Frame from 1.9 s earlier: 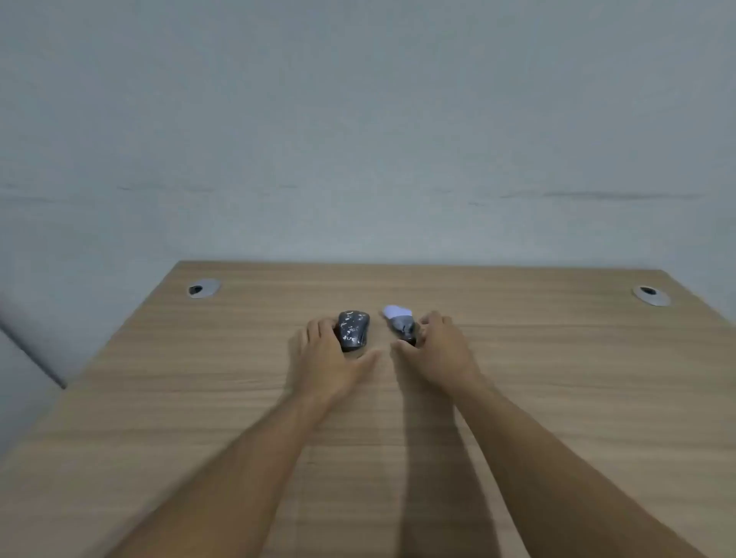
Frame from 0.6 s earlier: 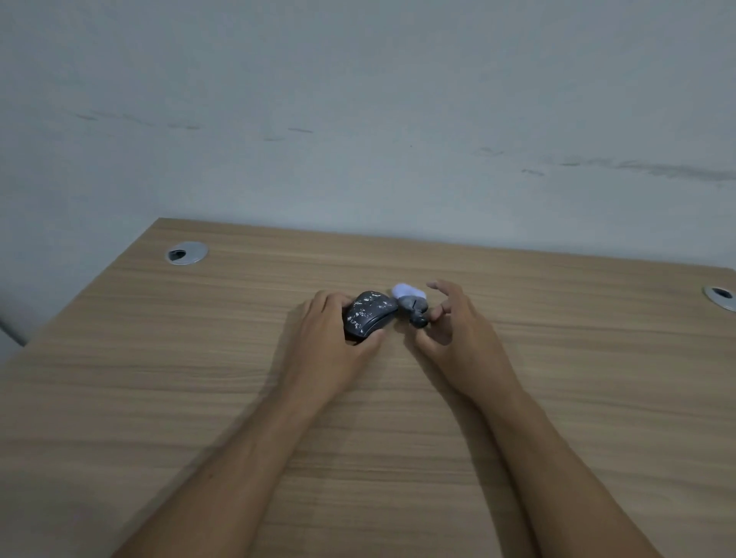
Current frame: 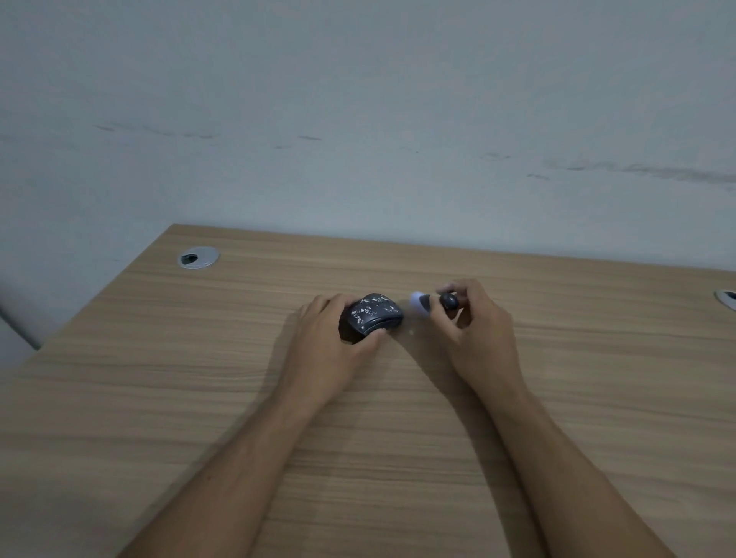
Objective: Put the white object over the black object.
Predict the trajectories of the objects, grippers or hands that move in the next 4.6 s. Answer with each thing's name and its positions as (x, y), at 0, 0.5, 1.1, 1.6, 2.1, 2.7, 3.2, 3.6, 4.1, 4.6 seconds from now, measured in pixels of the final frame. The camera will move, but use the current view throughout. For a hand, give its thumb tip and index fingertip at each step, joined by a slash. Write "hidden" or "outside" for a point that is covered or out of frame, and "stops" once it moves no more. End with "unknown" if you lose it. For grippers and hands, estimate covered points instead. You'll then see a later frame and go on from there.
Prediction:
white-bristled brush with dark handle: (432, 303) (444, 291) (438, 294) (422, 302) (425, 303) (417, 294) (412, 301) (415, 301) (425, 304) (430, 302)
left hand: (382, 331)/(364, 300) (379, 332)/(374, 297) (385, 339)/(380, 300) (381, 333)/(377, 300) (379, 331)/(372, 296) stops
right hand: (432, 305)/(441, 299) (455, 282)/(449, 282) (452, 284)/(445, 285) (437, 290)/(431, 293) (437, 290)/(431, 293) (432, 285)/(427, 288) (426, 290)/(422, 290) (430, 290)/(425, 292) (436, 291)/(430, 294) (442, 288)/(436, 294)

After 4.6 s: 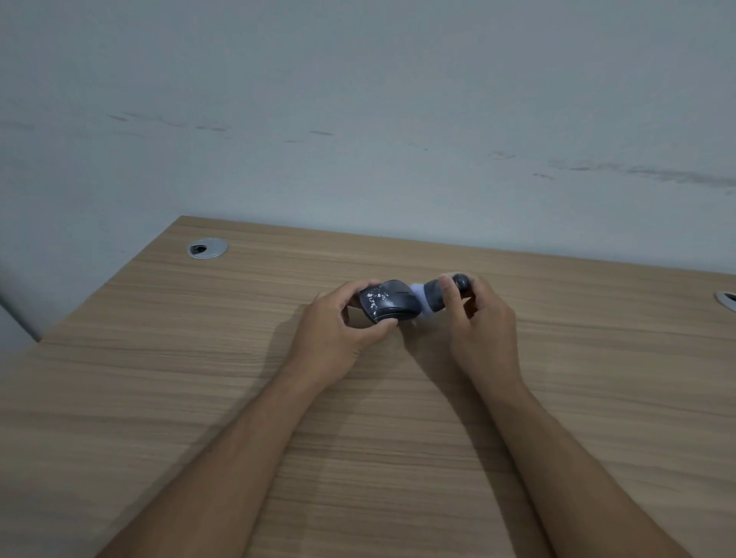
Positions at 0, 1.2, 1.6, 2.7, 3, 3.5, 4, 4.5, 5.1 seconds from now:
black computer mouse: (389, 300) (384, 303) (372, 307) (390, 305) (384, 307) (391, 305) (399, 314) (383, 297) (376, 295)
white-bristled brush with dark handle: (438, 293) (413, 293) (399, 298) (429, 289) (414, 291) (431, 286) (438, 290) (422, 287) (412, 284)
left hand: (391, 320)/(382, 283) (389, 326)/(380, 282) (403, 323)/(383, 286) (392, 330)/(387, 283) (375, 334)/(378, 290) (389, 330)/(388, 276) (397, 341)/(399, 283) (398, 316)/(383, 279) (395, 310)/(379, 290)
right hand: (450, 280)/(444, 287) (427, 281)/(425, 283) (415, 285)/(413, 284) (442, 276)/(439, 280) (430, 277)/(427, 282) (442, 274)/(440, 282) (448, 274)/(448, 284) (439, 277)/(434, 279) (426, 286)/(424, 279)

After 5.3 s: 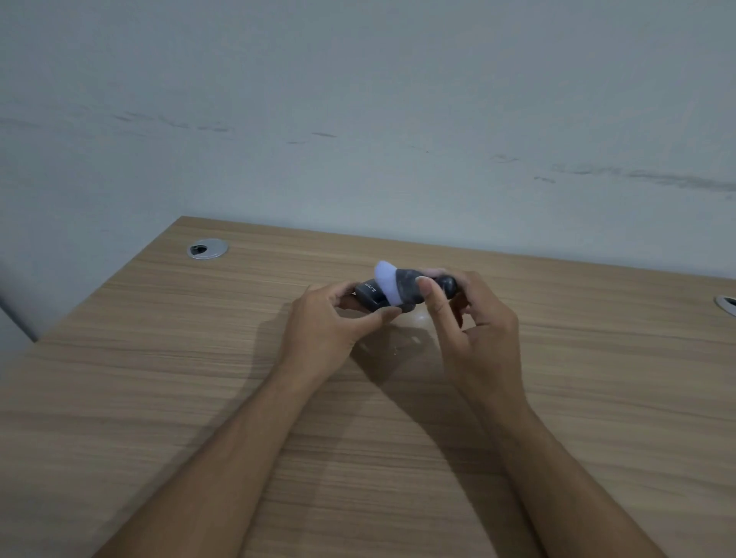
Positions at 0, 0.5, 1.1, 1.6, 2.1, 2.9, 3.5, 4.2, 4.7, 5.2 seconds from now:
black computer mouse: (374, 295) (375, 295) (379, 296) (385, 299) (381, 301) (396, 305) (395, 298) (376, 294) stops
white-bristled brush with dark handle: (412, 285) (416, 293) (416, 294) (429, 288) (419, 291) (442, 290) (457, 285) (416, 296) (416, 295) (420, 289)
left hand: (396, 309)/(380, 295) (391, 314)/(377, 287) (384, 325)/(378, 274) (383, 329)/(381, 276) (376, 323)/(387, 282) (364, 318)/(394, 287) (383, 321)/(390, 279) (387, 320)/(375, 276) (383, 311)/(375, 289) (393, 306)/(379, 285)
right hand: (431, 286)/(428, 277) (437, 285)/(430, 286) (432, 284)/(429, 287) (442, 279)/(438, 280) (435, 280)/(432, 284) (461, 270)/(454, 283) (472, 273)/(467, 280) (433, 283)/(427, 285) stops

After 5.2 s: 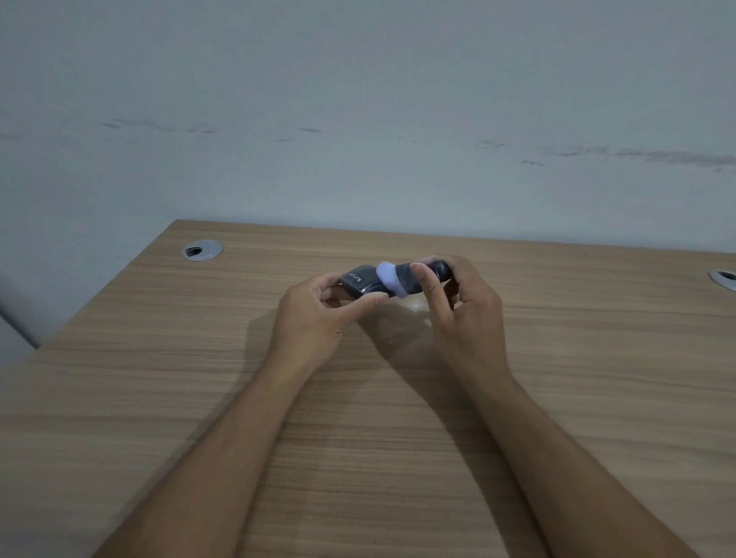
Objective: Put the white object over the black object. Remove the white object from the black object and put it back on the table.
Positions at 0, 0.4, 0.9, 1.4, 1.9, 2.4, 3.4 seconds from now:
black computer mouse: (365, 282) (364, 283) (372, 286) (383, 293) (381, 298) (384, 294) (368, 291)
white-bristled brush with dark handle: (411, 276) (406, 278) (418, 278) (430, 276) (430, 281) (432, 279) (438, 283)
left hand: (384, 294)/(370, 274) (384, 301)/(366, 275) (386, 309)/(364, 271) (385, 324)/(380, 268) (378, 317)/(379, 276) (385, 325)/(381, 273) (383, 311)/(349, 289)
right hand: (424, 270)/(421, 268) (418, 275)/(415, 268) (427, 273)/(425, 271) (440, 264)/(441, 267) (443, 265)/(442, 273) (444, 263)/(442, 273) (437, 283)/(441, 265)

